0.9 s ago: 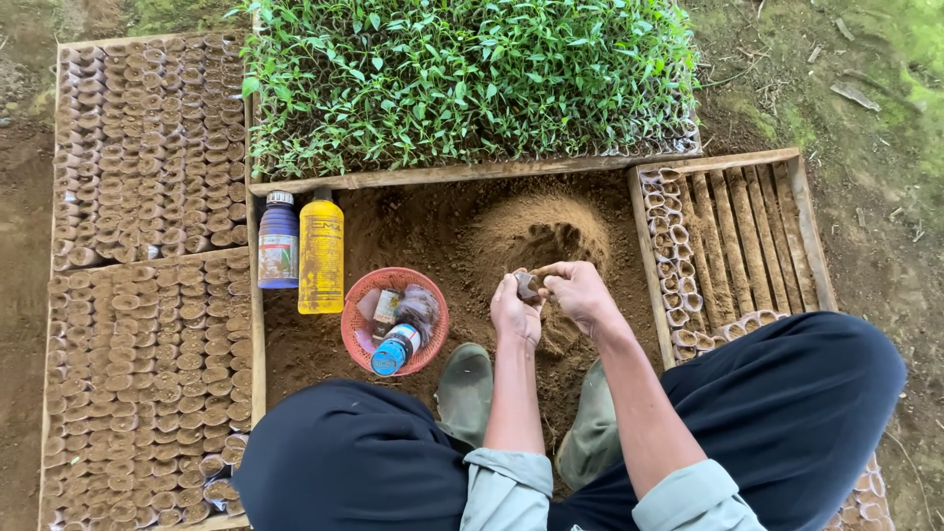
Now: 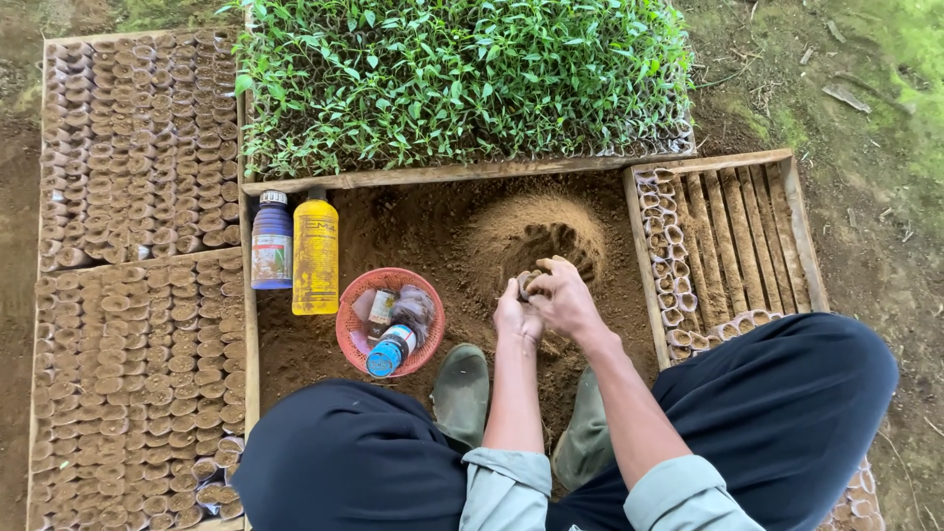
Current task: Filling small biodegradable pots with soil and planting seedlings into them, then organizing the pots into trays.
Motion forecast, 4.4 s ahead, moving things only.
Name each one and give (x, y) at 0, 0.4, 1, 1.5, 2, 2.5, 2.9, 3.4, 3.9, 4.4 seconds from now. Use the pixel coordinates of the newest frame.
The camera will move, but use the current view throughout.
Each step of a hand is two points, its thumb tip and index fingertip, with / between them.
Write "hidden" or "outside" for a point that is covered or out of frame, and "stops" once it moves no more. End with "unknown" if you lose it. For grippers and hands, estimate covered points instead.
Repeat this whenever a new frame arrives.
right hand: (534, 303)/(528, 295) (538, 299)/(532, 294) (532, 312)/(541, 285) (539, 318)/(539, 319) (559, 269)/(558, 267) (542, 259)/(540, 259) (546, 268)/(543, 268) (552, 270)/(546, 263) (551, 271)/(543, 260) (559, 283)/(539, 269)

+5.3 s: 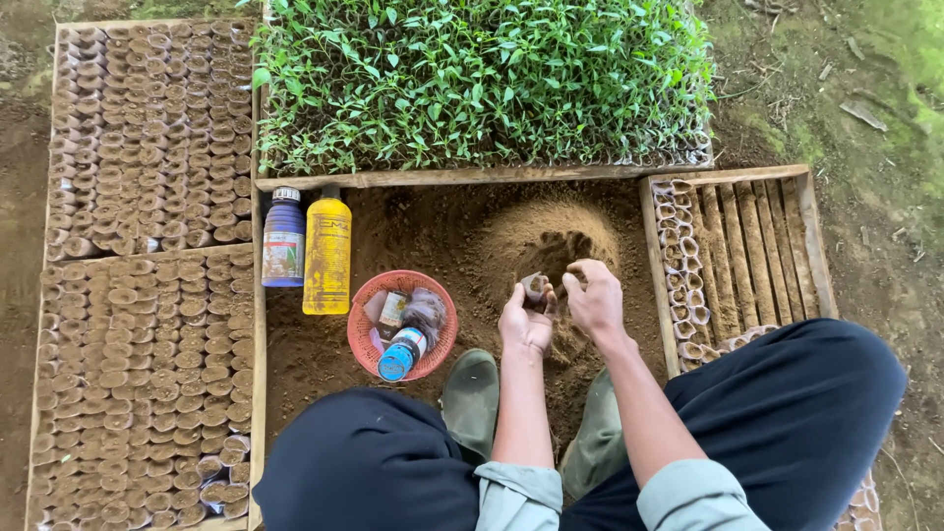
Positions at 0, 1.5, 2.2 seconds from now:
left hand: (516, 283)/(530, 281) (510, 273)/(525, 266) (510, 275)/(525, 263)
right hand: (567, 277)/(568, 269) (559, 266)/(555, 260) (555, 277)/(546, 272)

